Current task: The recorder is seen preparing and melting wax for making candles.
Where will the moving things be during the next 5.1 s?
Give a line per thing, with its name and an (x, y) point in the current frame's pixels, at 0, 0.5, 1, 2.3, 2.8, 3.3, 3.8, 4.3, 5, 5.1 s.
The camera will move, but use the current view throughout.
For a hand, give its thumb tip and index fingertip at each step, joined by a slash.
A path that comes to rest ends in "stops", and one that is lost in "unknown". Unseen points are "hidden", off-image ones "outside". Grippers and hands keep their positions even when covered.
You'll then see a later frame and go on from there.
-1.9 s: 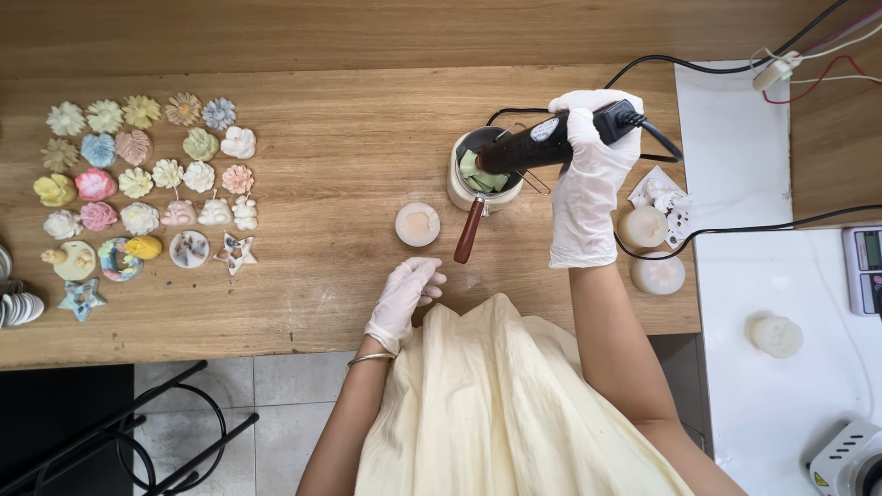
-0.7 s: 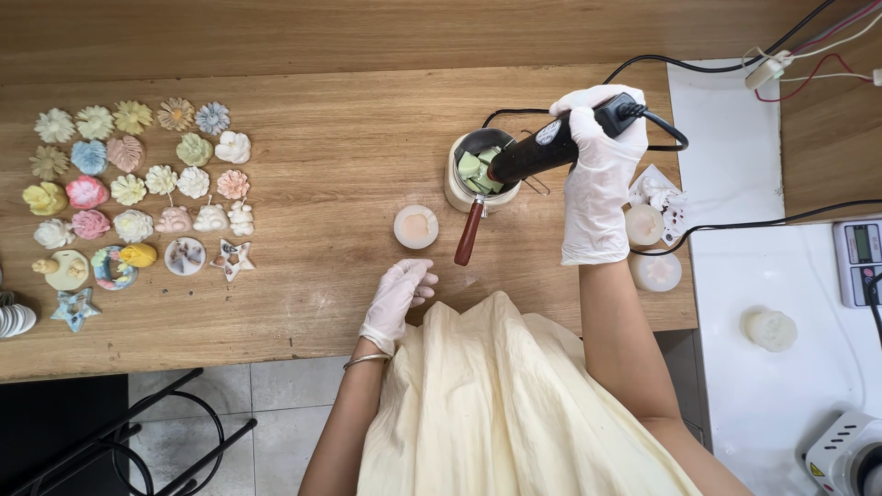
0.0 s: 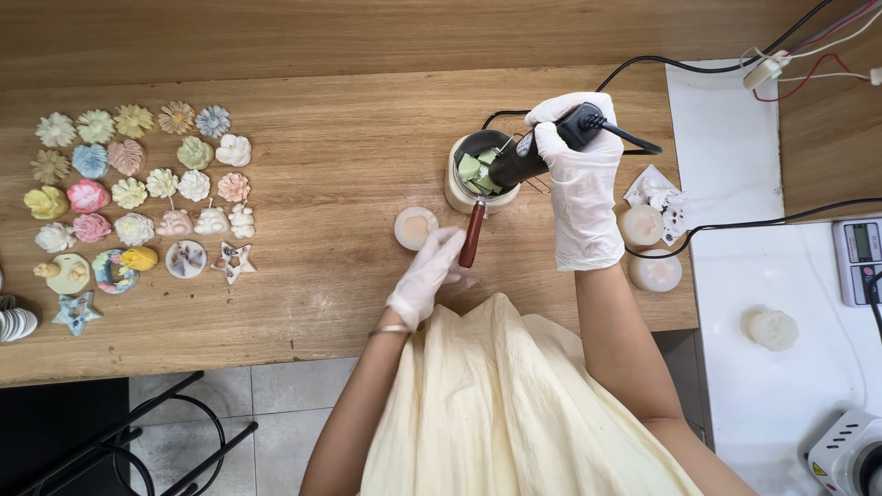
black heat gun: (542, 149) (552, 153) (573, 171) (584, 169) (587, 169) (590, 171) (589, 172) (590, 173) (582, 173) (580, 173)
left hand: (457, 236)/(461, 230) (500, 210)/(503, 230) (499, 212)/(502, 232) (499, 212)/(502, 231) (499, 211)/(502, 230) (498, 211)/(502, 230) (499, 211)/(502, 230) (498, 211)/(501, 230) (498, 214)/(495, 239) (498, 214)/(495, 239)
right hand: (541, 122)/(559, 112) (550, 135)/(570, 118) (583, 166)/(609, 143) (607, 159)/(626, 144) (614, 161)/(632, 145) (618, 163)/(638, 145) (617, 167)/(632, 146) (618, 167)/(635, 147) (609, 165)/(626, 144) (608, 164)/(625, 143)

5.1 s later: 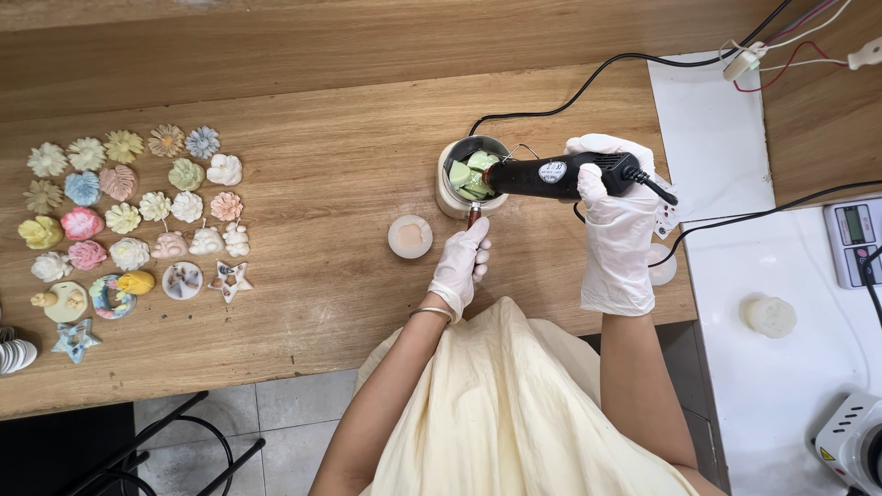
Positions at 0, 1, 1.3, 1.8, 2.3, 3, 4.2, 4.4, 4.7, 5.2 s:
right hand: (585, 166)/(599, 144) (581, 167)/(595, 145) (580, 166)/(594, 146) (580, 168)/(595, 147) (581, 169)/(595, 148) (582, 169)/(596, 148) (580, 170)/(593, 150) (580, 170)/(594, 150) (580, 170)/(593, 150) (607, 162)/(616, 147)

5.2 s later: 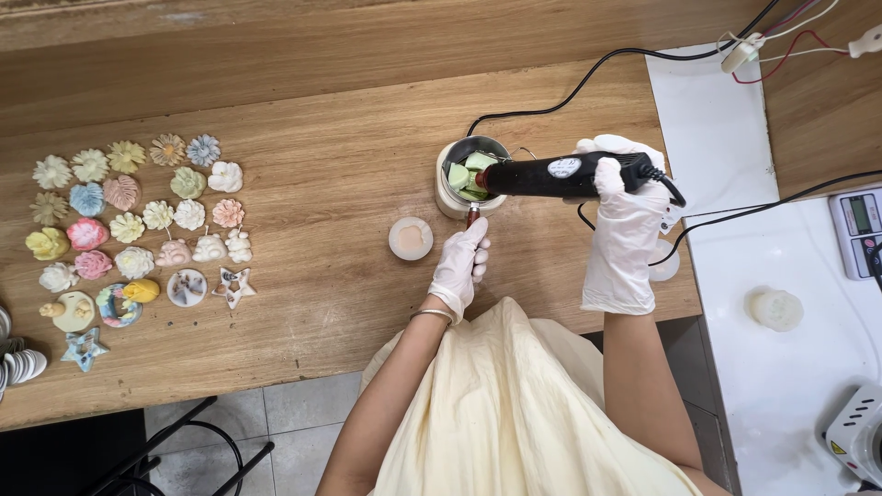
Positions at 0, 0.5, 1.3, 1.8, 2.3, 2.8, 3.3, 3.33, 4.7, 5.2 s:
black heat gun: (565, 176) (563, 177) (553, 179) (552, 177) (550, 178) (549, 176) (552, 168) (551, 170) (544, 160) (535, 150)
right hand: (601, 159)/(609, 143) (601, 159)/(608, 144) (588, 164)/(597, 146) (586, 165)/(594, 147) (584, 163)/(589, 145) (584, 161)/(588, 143) (585, 156)/(587, 139) (583, 156)/(584, 139) (571, 142)/(581, 128) (559, 130)/(570, 115)

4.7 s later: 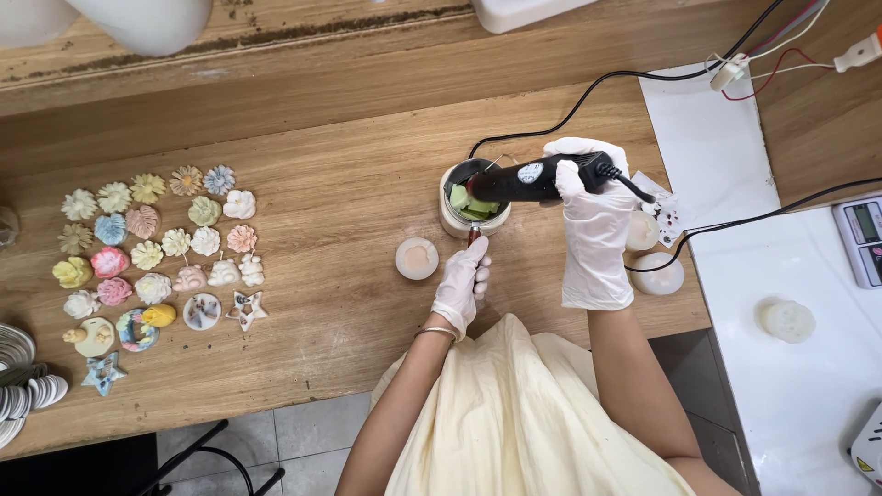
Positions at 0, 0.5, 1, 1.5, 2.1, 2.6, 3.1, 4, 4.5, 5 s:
black heat gun: (537, 179) (528, 171) (520, 170) (516, 166) (513, 168) (514, 166) (513, 165) (515, 168) stops
right hand: (562, 162)/(571, 148) (550, 151)/(559, 137) (536, 147)/(546, 133) (528, 143)/(537, 130) (525, 142)/(534, 130) (523, 141)/(532, 129) (522, 138)/(531, 127) (529, 143)/(538, 131) stops

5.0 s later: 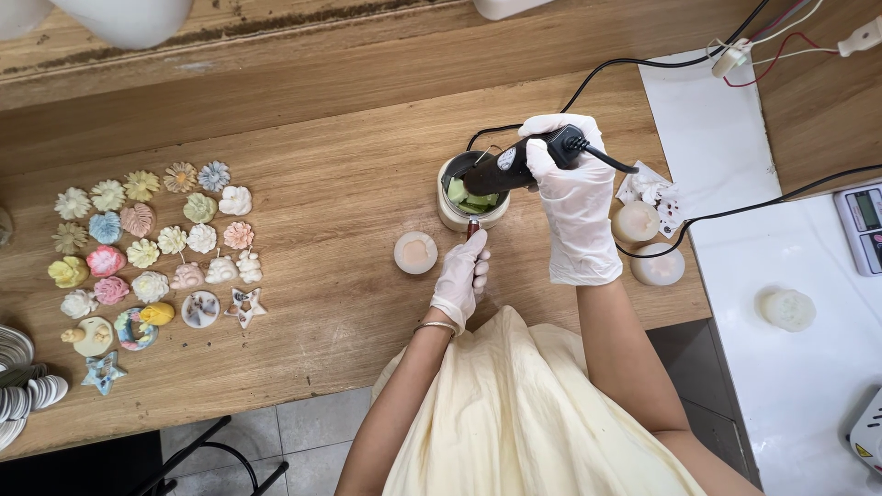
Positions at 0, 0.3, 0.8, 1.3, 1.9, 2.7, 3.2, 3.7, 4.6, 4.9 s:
black heat gun: (520, 164) (521, 166) (516, 166) (515, 166) (514, 166) (511, 168) (512, 167) (526, 161) (536, 161) (536, 172)
right hand: (530, 140)/(540, 127) (531, 146)/(541, 130) (526, 146)/(537, 130) (526, 146)/(536, 131) (526, 144)/(537, 131) (524, 144)/(533, 131) (525, 145)/(535, 132) (542, 139)/(551, 124) (552, 138)/(563, 125) (546, 161)/(559, 143)

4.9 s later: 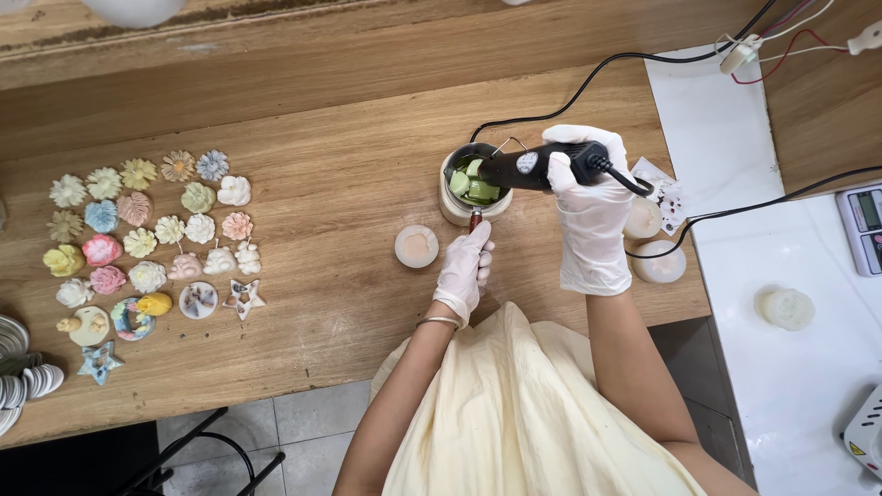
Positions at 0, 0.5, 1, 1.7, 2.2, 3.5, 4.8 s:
black heat gun: (542, 167) (549, 193) (563, 197) (560, 214) (556, 216) (538, 215) (537, 141)
left hand: (485, 222)/(486, 247) (485, 223)/(486, 247) (484, 224)/(486, 247) (483, 223)/(484, 246) (484, 222)/(485, 244) (535, 231)/(550, 190) (479, 213)/(485, 223)
right hand: (552, 155)/(566, 137) (558, 194)/(580, 171) (587, 200)/(607, 179) (574, 240)/(600, 206) (567, 250)/(592, 212) (525, 241)/(554, 183) (527, 113)/(546, 98)

